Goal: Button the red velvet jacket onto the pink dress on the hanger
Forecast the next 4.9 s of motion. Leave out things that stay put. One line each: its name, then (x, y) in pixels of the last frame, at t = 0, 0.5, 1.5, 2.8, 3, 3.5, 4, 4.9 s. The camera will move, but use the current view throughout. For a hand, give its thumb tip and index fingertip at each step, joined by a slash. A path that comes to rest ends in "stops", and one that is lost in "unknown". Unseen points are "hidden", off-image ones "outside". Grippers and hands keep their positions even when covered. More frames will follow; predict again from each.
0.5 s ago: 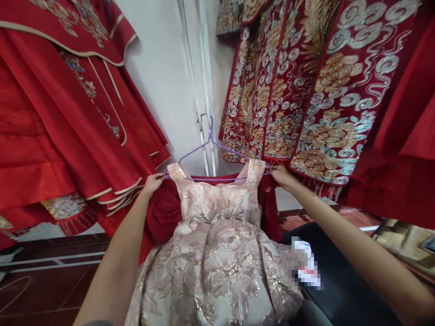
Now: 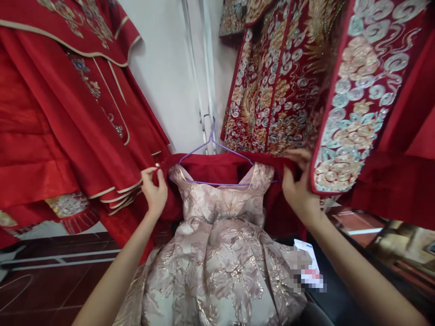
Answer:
red velvet jacket: (223, 172) (218, 174) (219, 187) (219, 196) (219, 197) (219, 191) stops
left hand: (160, 171)/(156, 168) (204, 182)/(204, 185) (208, 190)/(207, 185) (212, 187)/(214, 186) (214, 188)/(215, 187) (208, 194)/(215, 192) (202, 209)/(210, 219) (195, 204)/(192, 200)
right hand: (280, 171)/(281, 160) (225, 182)/(229, 180) (219, 184)/(221, 181) (217, 185)/(217, 179) (217, 186)/(216, 179) (229, 209)/(228, 194) (220, 214)/(218, 209) (202, 207)/(204, 204)

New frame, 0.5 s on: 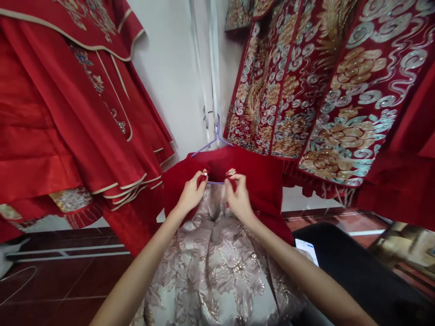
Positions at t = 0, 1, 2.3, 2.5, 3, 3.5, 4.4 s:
red velvet jacket: (223, 172) (224, 186) (223, 194) (223, 195) (222, 190) stops
left hand: (207, 181)/(207, 183) (211, 188)/(210, 183) (216, 186)/(217, 185) (217, 186)/(218, 186) (210, 192)/(217, 191) (204, 207)/(213, 217) (197, 202)/(194, 198)
right hand: (229, 181)/(232, 179) (223, 183)/(224, 180) (220, 184)/(220, 178) (220, 184)/(219, 177) (231, 208)/(231, 193) (223, 212)/(221, 207) (204, 206)/(207, 203)

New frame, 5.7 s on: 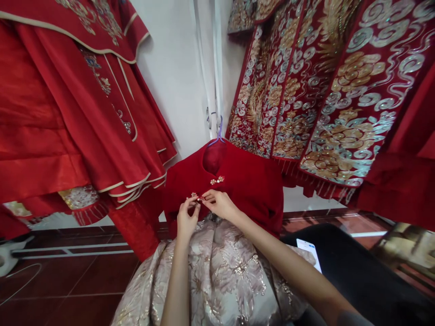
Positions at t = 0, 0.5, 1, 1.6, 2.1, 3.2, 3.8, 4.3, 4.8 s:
left hand: (200, 206)/(196, 197) (186, 220)/(185, 211) (210, 233)/(211, 233) (203, 231)/(208, 224) (205, 223)/(204, 221) (204, 222)/(203, 218) (203, 223)/(202, 219) (207, 224)/(205, 223) (213, 221)/(213, 225)
right hand: (204, 202)/(202, 199) (228, 218)/(225, 207) (229, 221)/(229, 217) (225, 222)/(222, 219) (224, 220)/(224, 218) (207, 215)/(206, 213) (226, 211)/(221, 210) (217, 226)/(211, 219) (217, 227)/(219, 221)

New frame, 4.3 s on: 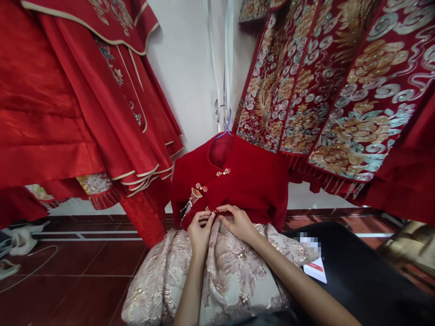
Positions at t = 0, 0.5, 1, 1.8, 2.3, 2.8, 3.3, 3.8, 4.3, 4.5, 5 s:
red velvet jacket: (229, 185) (230, 185) (231, 185) (234, 183) (234, 183) (235, 183) (235, 182) (234, 161) (235, 156) (235, 163) (191, 201)
pink brocade dress: (219, 270) (219, 270) (219, 270) (219, 270) (219, 270) (219, 270) (219, 270) (219, 270) (219, 270) (233, 241) (232, 242)
left hand: (213, 215)/(210, 214) (219, 212)/(219, 216) (203, 190)/(205, 190) (227, 174)/(225, 172) (225, 175)/(226, 174) (224, 172)/(225, 173) (226, 171)/(224, 169) (205, 166)/(202, 160) (204, 151)/(193, 155) (199, 153)/(192, 161) (183, 169)/(184, 171)
right hand: (223, 217)/(217, 211) (223, 218)/(225, 213) (225, 218)/(226, 213) (226, 217)/(229, 216) (226, 217)/(230, 216) (227, 217)/(230, 216) (224, 211)/(228, 205) (223, 176)/(245, 164) (252, 154)/(265, 158) (259, 160)/(273, 163) (278, 167)/(274, 168)

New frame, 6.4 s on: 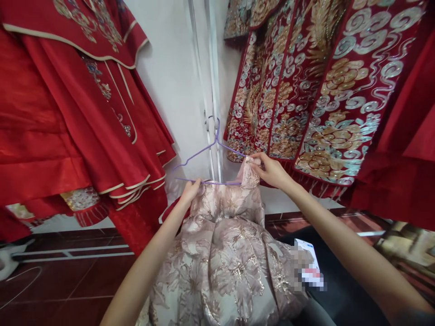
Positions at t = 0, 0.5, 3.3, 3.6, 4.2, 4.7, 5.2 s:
red velvet jacket: (170, 217) (170, 217) (177, 215) (224, 173) (227, 167) (222, 171) (221, 170)
left hand: (202, 179)/(201, 184) (175, 177)/(176, 173) (190, 193)/(188, 194) (180, 170)/(179, 171) (173, 155)/(169, 153) (181, 166)/(172, 163) (182, 165)/(177, 168)
right hand: (253, 165)/(252, 158) (255, 160)/(256, 161) (252, 192)/(251, 189) (265, 176)/(266, 178) unknown

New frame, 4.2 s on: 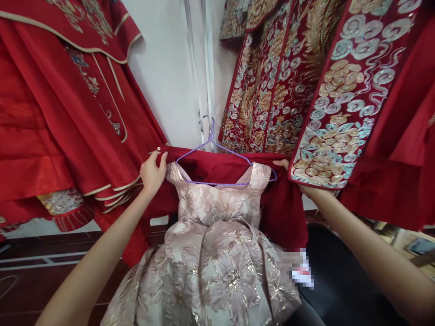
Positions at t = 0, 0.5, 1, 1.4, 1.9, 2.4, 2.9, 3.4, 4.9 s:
red velvet jacket: (221, 169) (217, 172) (215, 171) (215, 171) (215, 171) (215, 171) (219, 182) (217, 182) (217, 187)
left hand: (165, 155)/(161, 153) (174, 168)/(165, 164) (175, 166)/(169, 169) (177, 165)/(170, 171) (174, 164)/(167, 160) (190, 181)/(183, 180) (213, 186)/(208, 182) (210, 187)/(210, 182) (211, 185)/(211, 183)

